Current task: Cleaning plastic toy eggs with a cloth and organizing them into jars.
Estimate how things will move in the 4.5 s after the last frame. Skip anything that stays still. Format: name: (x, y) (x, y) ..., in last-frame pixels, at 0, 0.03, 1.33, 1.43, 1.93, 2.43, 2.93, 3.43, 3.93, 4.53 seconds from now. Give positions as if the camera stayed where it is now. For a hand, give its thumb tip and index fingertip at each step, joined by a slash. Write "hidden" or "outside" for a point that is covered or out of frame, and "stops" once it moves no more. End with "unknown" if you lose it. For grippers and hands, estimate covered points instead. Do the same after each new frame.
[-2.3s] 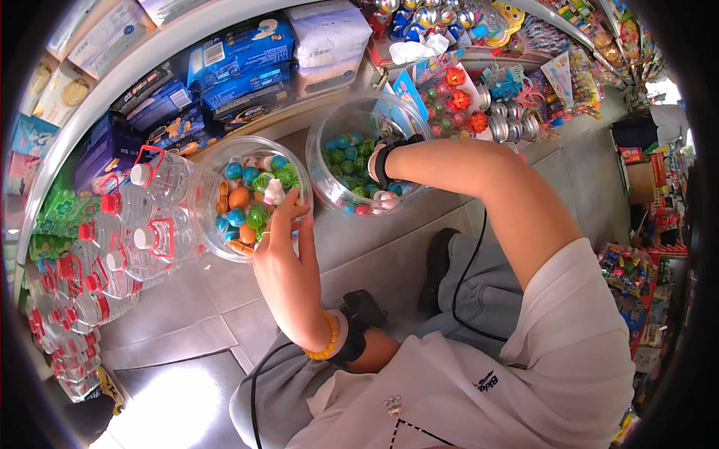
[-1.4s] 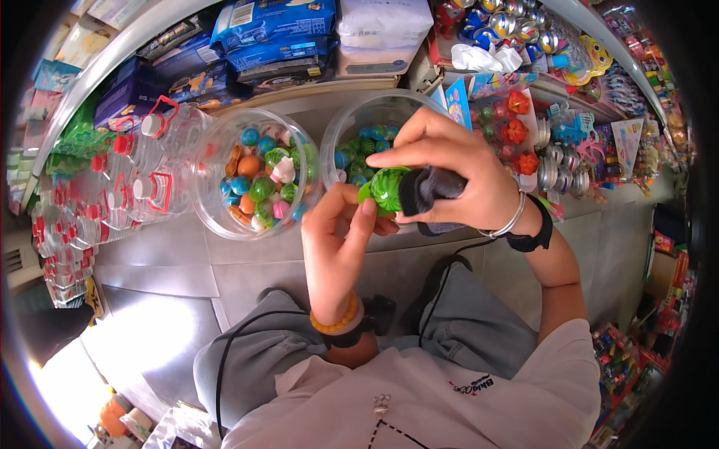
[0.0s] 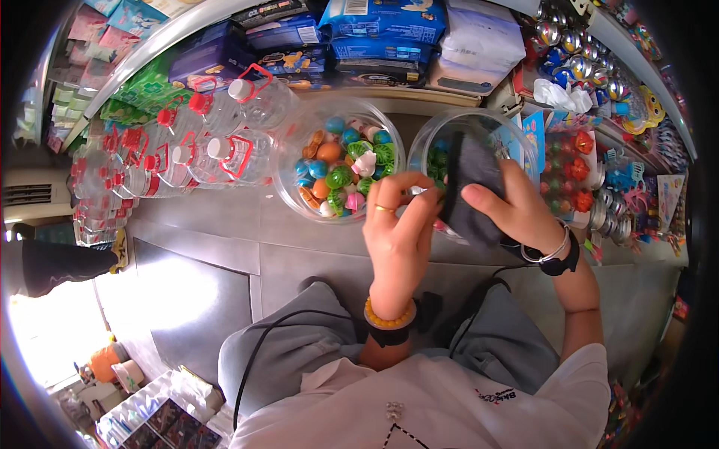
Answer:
gray and pink cloth: (473, 185) (478, 185) (488, 190) (496, 194) (496, 195) (497, 196) (498, 198) (498, 213) (550, 132) (456, 220)
green watermelon toy egg: (437, 191) (443, 195) (340, 181) hidden hidden hidden hidden hidden hidden hidden
green watermelon toy egg: hidden hidden hidden hidden hidden hidden (468, 189) (467, 215) (449, 189) (434, 208)
left hand: (434, 201)/(435, 186) (439, 200)/(437, 185) (319, 181)/(325, 200) (302, 186)/(319, 205) (315, 180)/(279, 158) (339, 181)/(305, 152) (440, 197)/(430, 164) (468, 213)/(461, 199) (427, 180)/(434, 198) (458, 215)/(433, 203)
right hand: (465, 187)/(460, 168) (465, 187)/(462, 166) (483, 164)/(467, 152) (479, 160)/(466, 154) (443, 174)/(442, 170) (448, 177)/(447, 166) (477, 198)/(478, 158) (485, 225)/(489, 191) (573, 118)/(544, 94) (445, 226)/(429, 173)

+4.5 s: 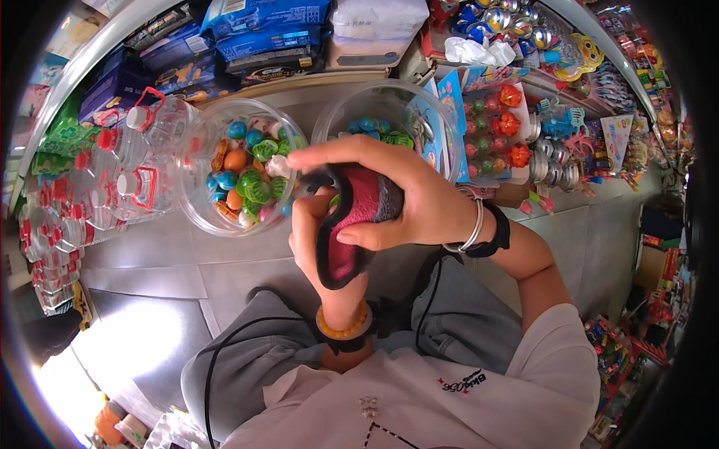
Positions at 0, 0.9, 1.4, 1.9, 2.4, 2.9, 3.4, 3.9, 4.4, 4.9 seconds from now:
gray and pink cloth: (354, 213) (379, 173) (355, 204) (393, 154) hidden hidden hidden (439, 185) (422, 210) (432, 150)
green watermelon toy egg: (335, 202) (375, 204) (348, 189) (286, 200) hidden hidden hidden hidden hidden hidden
blue globe toy egg: hidden hidden hidden hidden hidden hidden hidden (410, 146) (414, 148) (354, 159)
left hand: (364, 204)/(332, 196) (353, 206)/(351, 187) (335, 230)/(305, 214) (262, 217)/(228, 222) (270, 198)/(267, 196) outside (405, 405)/(409, 402) (466, 382)/(457, 388) (352, 258)/(334, 246) (347, 187)/(350, 194)
right hand: (344, 222)/(311, 168) (459, 157)/(342, 132) (351, 210)/(337, 162) (381, 117)/(363, 102) (385, 187)/(388, 175) (347, 189)/(351, 179) (380, 175)/(377, 156) (426, 163)/(392, 128) (447, 173)/(387, 117) (427, 137)/(415, 67)

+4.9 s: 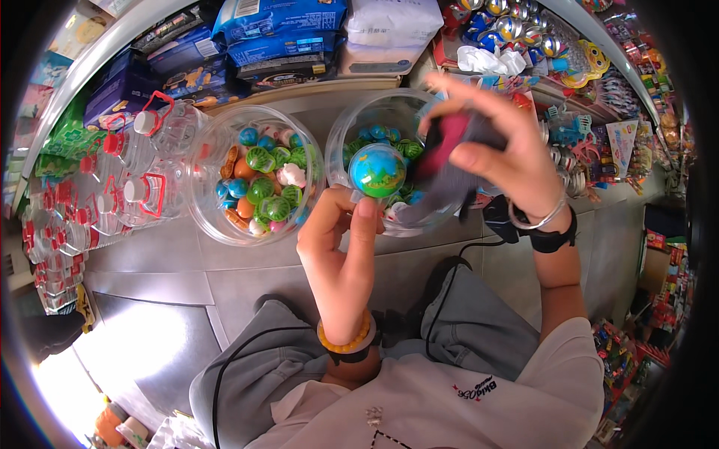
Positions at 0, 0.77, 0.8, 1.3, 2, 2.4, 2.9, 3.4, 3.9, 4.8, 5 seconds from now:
gray and pink cloth: (455, 163) (372, 175) (373, 171) (372, 167) (467, 138) (590, 149) (585, 164) (591, 169) (599, 174) (572, 163) (544, 152)
blue globe toy egg: (377, 171) hidden hidden hidden (334, 170) hidden hidden hidden hidden hidden hidden
blue globe toy egg: hidden hidden hidden hidden hidden hidden hidden hidden hidden (463, 152) (400, 185)
left hand: (370, 199)/(372, 205) (395, 218)/(398, 204) (398, 217)/(401, 205) (325, 183)/(344, 181) (320, 188)/(323, 195) (226, 195)/(220, 203) (357, 186)/(355, 185) (349, 169)/(348, 162) (334, 178)/(328, 167) (498, 154)/(464, 119) (402, 185)/(398, 151)
right hand: (451, 150)/(438, 79) (374, 154)/(366, 140) (375, 142)/(366, 133) (379, 183)/(372, 140) (502, 96)/(471, 69) (629, 131)/(605, 89) (616, 148)/(591, 110) (616, 163)/(587, 122) (621, 169)/(594, 132) (599, 158)/(575, 128) (548, 155)/(558, 131)

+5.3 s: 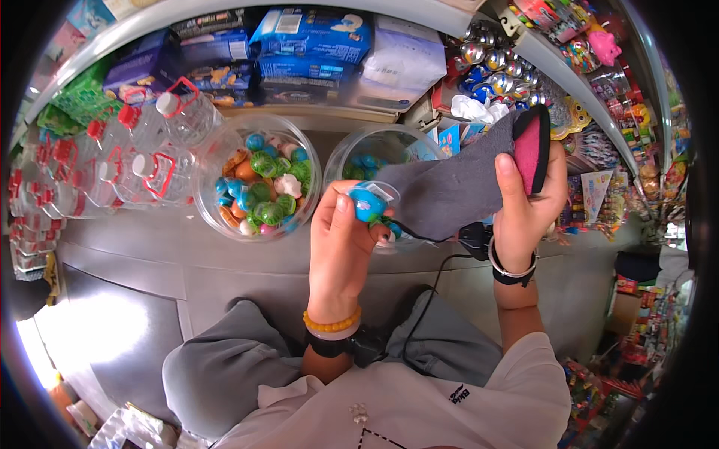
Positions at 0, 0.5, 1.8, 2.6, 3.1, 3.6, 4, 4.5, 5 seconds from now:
gray and pink cloth: (472, 180) (396, 194) (402, 212) (399, 218) (399, 218) (402, 212) (391, 211) (390, 209) (388, 225)
blue globe toy egg: (368, 202) (352, 203) (351, 225) (360, 218) (357, 222) (363, 217) (356, 212) (359, 211) (349, 215)
left hand: (338, 193)/(365, 185) (345, 220)/(334, 170) (392, 257)/(309, 173) (383, 250)/(339, 177) (388, 250)/(339, 178) (389, 254)/(343, 177) (375, 237)/(334, 172) (373, 232)/(337, 173) (378, 254)/(338, 168)
right hand: (496, 157)/(519, 147) (382, 212)/(382, 156) (376, 253)/(390, 193) (388, 254)/(364, 187) (387, 255)/(365, 192) (391, 247)/(370, 186) (379, 222)/(362, 185) (383, 210)/(366, 186) (372, 266)/(360, 199)

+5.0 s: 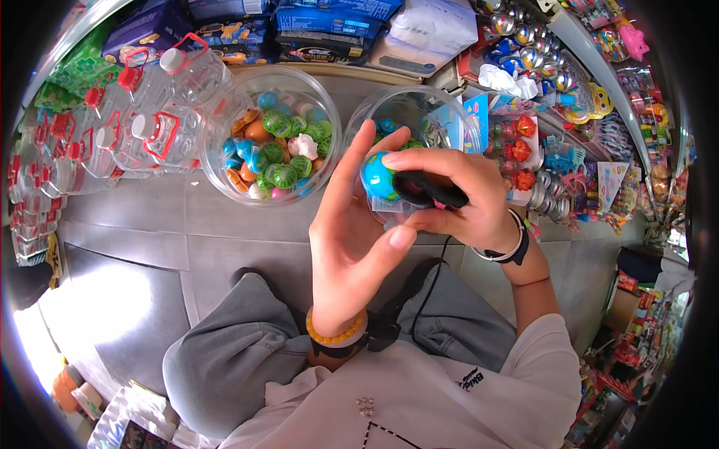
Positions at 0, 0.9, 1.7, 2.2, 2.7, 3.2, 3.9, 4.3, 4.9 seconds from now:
gray and pink cloth: (428, 189) (386, 210) (413, 151) (411, 160) (409, 169) (407, 178) (450, 198) (457, 158) (432, 178)
blue globe toy egg: (382, 175) (378, 185) (262, 131) hidden hidden hidden hidden hidden hidden
blue globe toy egg: hidden hidden hidden hidden hidden hidden (419, 171) (385, 162) (390, 165)
left hand: (416, 221)/(369, 122) (379, 214)/(367, 160) (264, 162)/(233, 134) (322, 160)/(313, 139) (320, 161)/(314, 144) (334, 164)/(329, 143) (419, 195)/(404, 147) (385, 170)/(376, 137) (398, 179)/(383, 146)
right hand: (408, 234)/(397, 157) (368, 206)/(345, 165) (422, 151)/(408, 139) (391, 139)/(390, 136) (399, 150)/(396, 144) (427, 159)/(402, 152) (437, 180)/(425, 148) (475, 134)/(487, 131) (521, 234)/(399, 109)

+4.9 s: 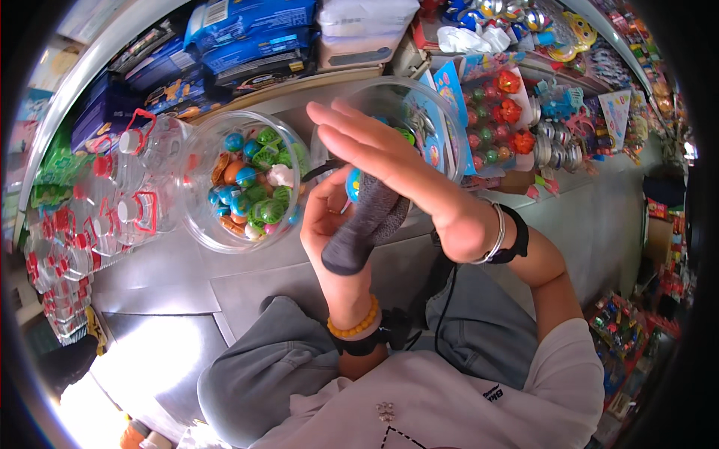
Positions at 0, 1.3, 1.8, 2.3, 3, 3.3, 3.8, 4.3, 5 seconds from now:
gray and pink cloth: (368, 219) (371, 180) (348, 276) (381, 160) (402, 163) (409, 165) (420, 167) (435, 200) (369, 228)
blue globe toy egg: (356, 184) (319, 216) (350, 213) (264, 209) hidden hidden hidden hidden hidden
green watermelon toy egg: hidden hidden hidden hidden hidden hidden (378, 152) (374, 172) (352, 184)
left hand: (366, 199)/(345, 165) (338, 238)/(293, 189) (350, 230)/(333, 197) (279, 218)/(247, 204) (250, 213)/(228, 197) (280, 204)/(258, 188) (350, 194)/(331, 163) (379, 195)/(356, 161) (376, 218)/(329, 176)
right hand: (492, 262)/(325, 139) (381, 115)/(300, 126) (347, 252)/(318, 193) (381, 101)/(352, 92) (376, 193)/(366, 180) (374, 185)/(367, 172) (405, 170)/(379, 132) (416, 202)/(399, 133) (365, 261)/(374, 227)

